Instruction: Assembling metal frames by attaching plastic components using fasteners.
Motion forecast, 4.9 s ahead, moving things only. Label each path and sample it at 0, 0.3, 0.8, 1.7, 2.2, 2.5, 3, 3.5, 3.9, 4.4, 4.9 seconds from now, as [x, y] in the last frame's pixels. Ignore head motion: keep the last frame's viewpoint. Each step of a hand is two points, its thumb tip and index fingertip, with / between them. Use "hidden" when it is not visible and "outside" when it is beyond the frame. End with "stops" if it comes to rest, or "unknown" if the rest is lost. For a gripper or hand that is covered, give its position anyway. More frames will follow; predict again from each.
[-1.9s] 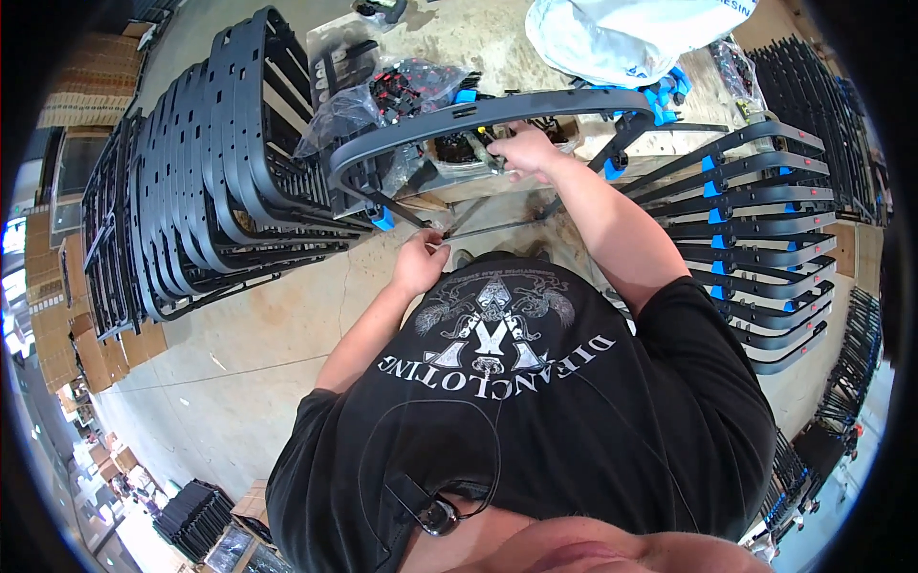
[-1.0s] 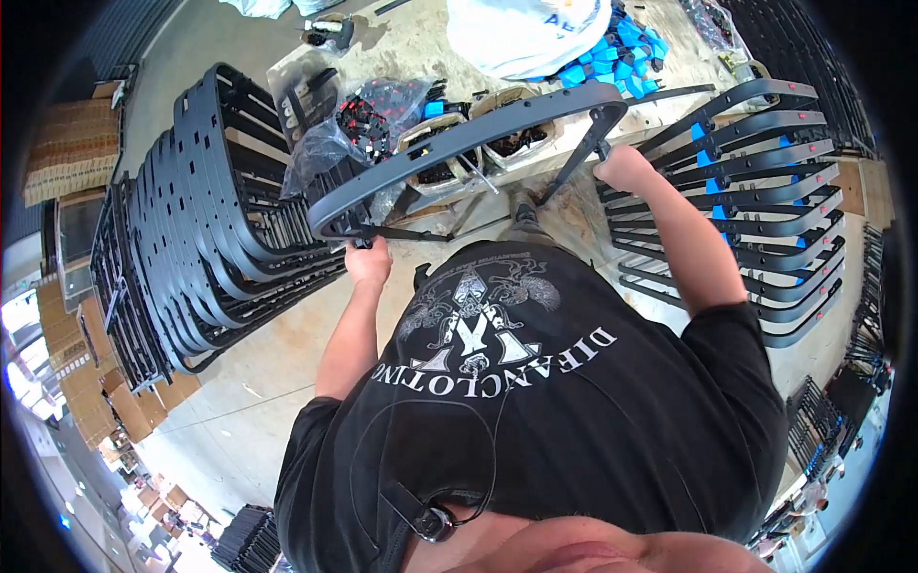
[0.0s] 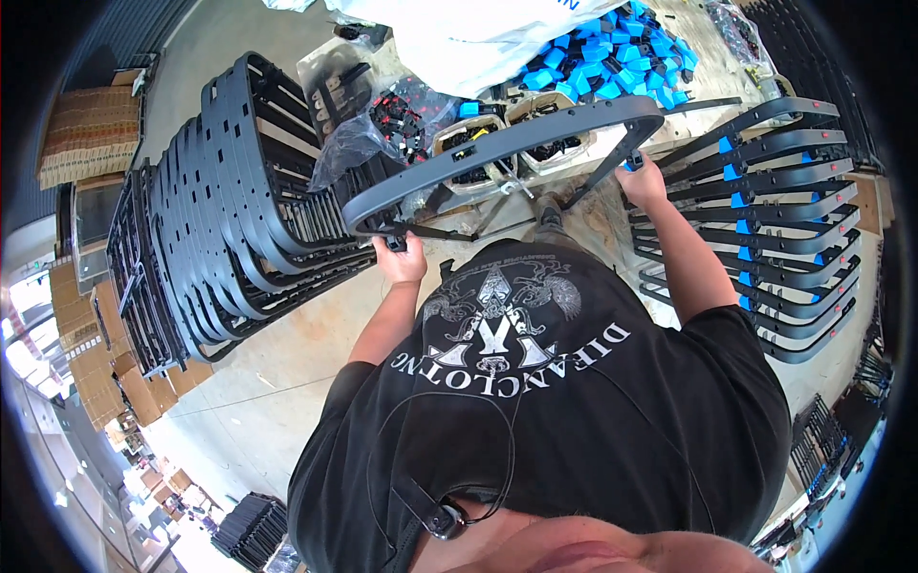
black U-shaped metal frame with blue fittings: [466, 153] [484, 142] [489, 129] [482, 115] stops
yellow and black T-handle driver: [480, 138] hidden hidden [496, 222] [616, 274] [693, 259] [687, 233] [682, 220] [709, 184] [684, 162] [676, 158]
silver wrench: [502, 178] [502, 178] [502, 178] [553, 247] [608, 268] [666, 243] [663, 220] [637, 234] [599, 210] [588, 200] [616, 199]
left hand: [409, 233]/[390, 229] [425, 239]/[405, 218] [423, 228]/[407, 218] [442, 264]/[433, 267] [602, 239]/[590, 236] [660, 237]/[644, 201] [649, 217]/[638, 200] [632, 211]/[622, 217] [608, 188]/[603, 189] [596, 180]/[582, 173] [631, 181]/[604, 164]
right hand: [618, 168]/[630, 156] [633, 187]/[642, 185] [605, 191]/[641, 183] [582, 257]/[579, 272] [600, 278]/[604, 275] [651, 270]/[651, 260] [649, 241]/[651, 225] [634, 225]/[627, 240] [664, 177]/[669, 157] [650, 147]/[641, 150] [650, 142]/[639, 144]

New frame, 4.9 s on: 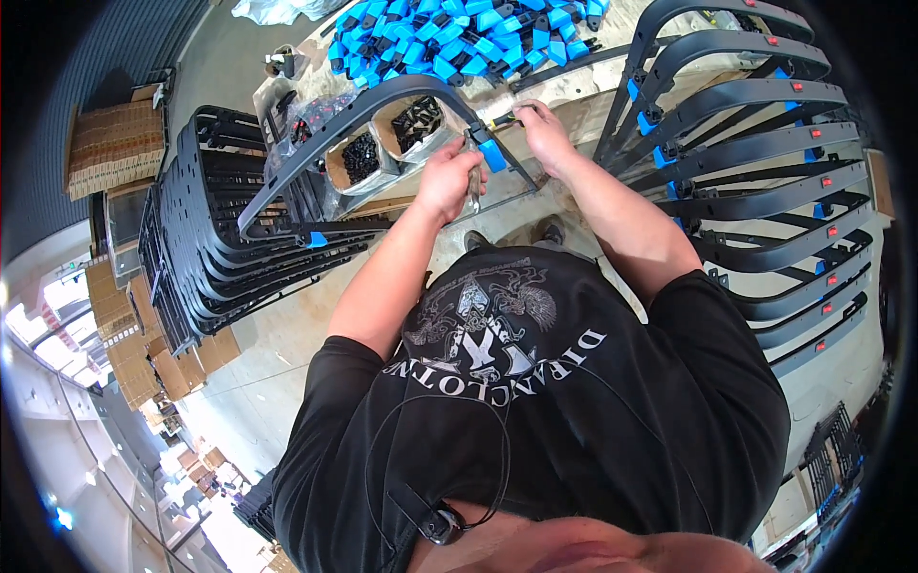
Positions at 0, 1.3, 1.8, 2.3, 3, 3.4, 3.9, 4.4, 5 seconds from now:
black U-shaped metal frame with blue fittings: [333, 126] [333, 126] [333, 126] [333, 126] [333, 126] [333, 126] [333, 126] [359, 136] [330, 169]
yellow and black T-handle driver: [514, 116] [512, 115] [513, 114] [516, 118] [521, 112] [523, 120] [422, 119] [412, 114] [412, 114]
silver wrench: [472, 176] [473, 167] [471, 167] [484, 161] [459, 165] [398, 156] [397, 146] stops
left hand: [479, 154]/[467, 142] [488, 154]/[487, 152] [486, 152]/[483, 153] [507, 181]/[495, 192] [487, 176]/[477, 184] [417, 163]/[415, 163] [404, 241]/[409, 236] [275, 242]/[249, 235] [263, 199]/[261, 213]
right hand: [517, 105]/[516, 110] [509, 114]/[510, 116] [507, 112]/[511, 129] [514, 117]/[510, 120] [526, 109]/[521, 131] [527, 145]/[528, 131] [418, 137]/[441, 120] [512, 159]/[540, 127] [504, 146]/[506, 129]

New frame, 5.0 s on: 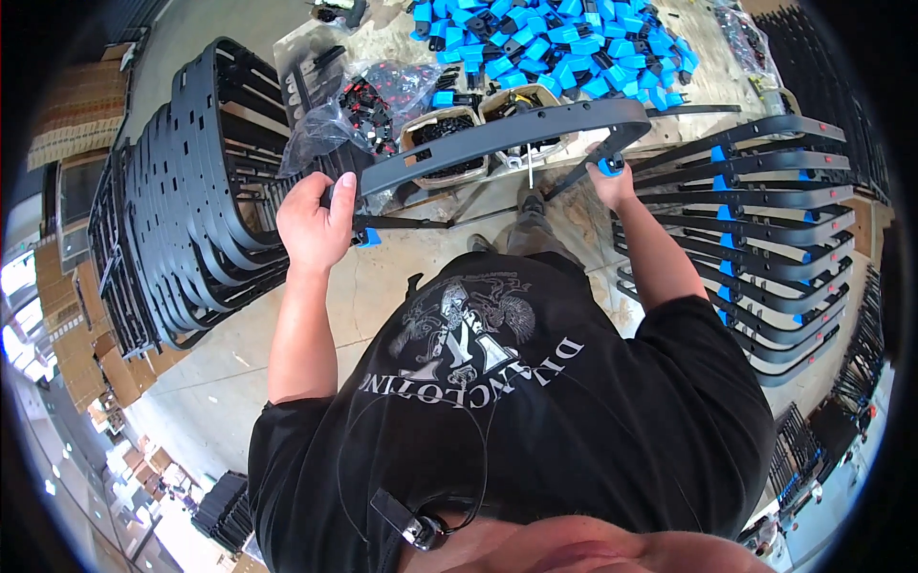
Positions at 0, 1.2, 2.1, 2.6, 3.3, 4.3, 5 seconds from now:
red and black plastic latch button: hidden hidden hidden [357, 115] [407, 147] [423, 146] [424, 147]
clear plastic bag of red and black parts: [366, 115] [374, 112] [375, 111] [393, 96] [371, 101] stops
left hand: [352, 176]/[334, 196] [354, 132]/[355, 126] [375, 148]/[373, 130] [366, 116]/[389, 82] [408, 166]/[403, 148] [421, 178]/[416, 148] [380, 196]/[346, 164]
right hand: [589, 168]/[592, 151] [437, 81]/[447, 72] [442, 84]/[456, 75] [443, 81]/[454, 67] [438, 75]/[455, 65] [438, 73]/[447, 64] [447, 68]/[471, 68]

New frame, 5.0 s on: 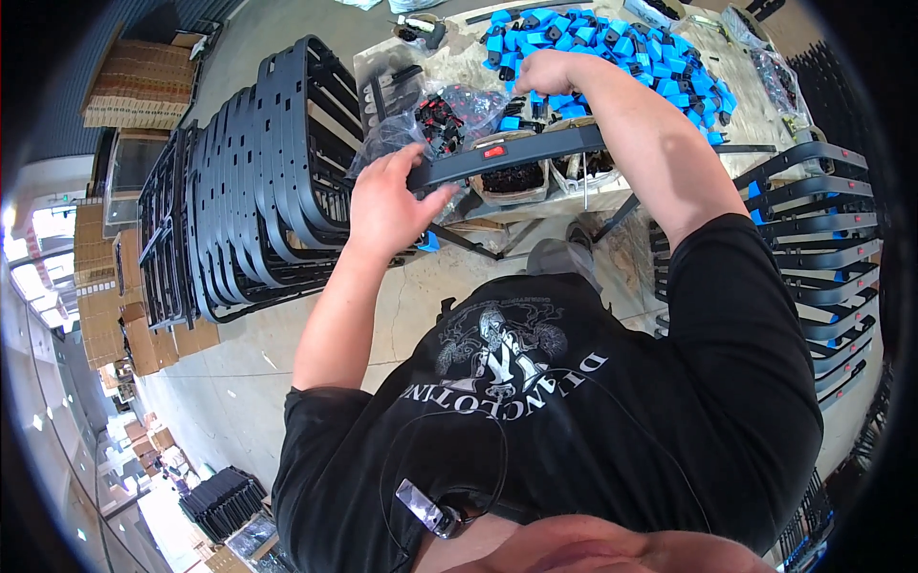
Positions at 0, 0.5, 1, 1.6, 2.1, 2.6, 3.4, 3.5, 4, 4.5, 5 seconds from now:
black U-shaped metal frame with blue fittings: [493, 155] [508, 193] [492, 151] [523, 144] [535, 142] [549, 139] [565, 138] [561, 137] [544, 140] [514, 138] [506, 142]
red and black plastic latch button: [493, 152] [512, 184] [495, 139] hidden hidden hidden hidden hidden hidden hidden hidden
long flat black bar: [727, 148] [727, 148] [727, 148] [727, 148] [727, 148] [727, 148] [710, 157] [712, 162] [732, 189] [573, 323] [531, 320]
left hand: [450, 191]/[422, 158] [440, 216]/[416, 215] [433, 182]/[408, 179] [535, 144]/[499, 155] [530, 135]/[491, 162] [522, 136]/[488, 155] [507, 137]/[478, 157] [503, 136]/[476, 155] [508, 134]/[476, 159] [521, 128]/[501, 131] [499, 138]/[503, 127]
right hand: [514, 92]/[534, 95] [500, 112]/[510, 102] [538, 166]/[541, 187] [565, 170]/[572, 171] [558, 168]/[572, 165] [643, 214]/[651, 213] [675, 151]/[678, 159] [684, 160]/[692, 170] [682, 229]/[676, 231] [568, 311]/[561, 312] [520, 269]/[508, 256]

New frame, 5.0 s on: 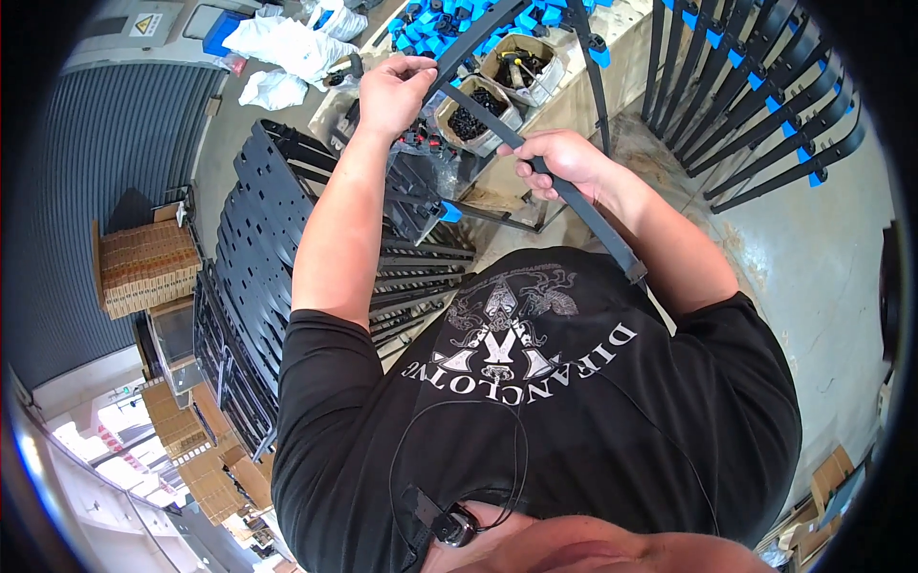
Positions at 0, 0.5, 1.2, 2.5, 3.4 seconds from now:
long flat black bar: [549, 175] [548, 178] [553, 177] [606, 177] [667, 192]
right hand: [519, 155]/[504, 156] [508, 147]/[485, 150] [515, 151]/[491, 153] [603, 182]/[585, 174] [665, 217]/[654, 197]

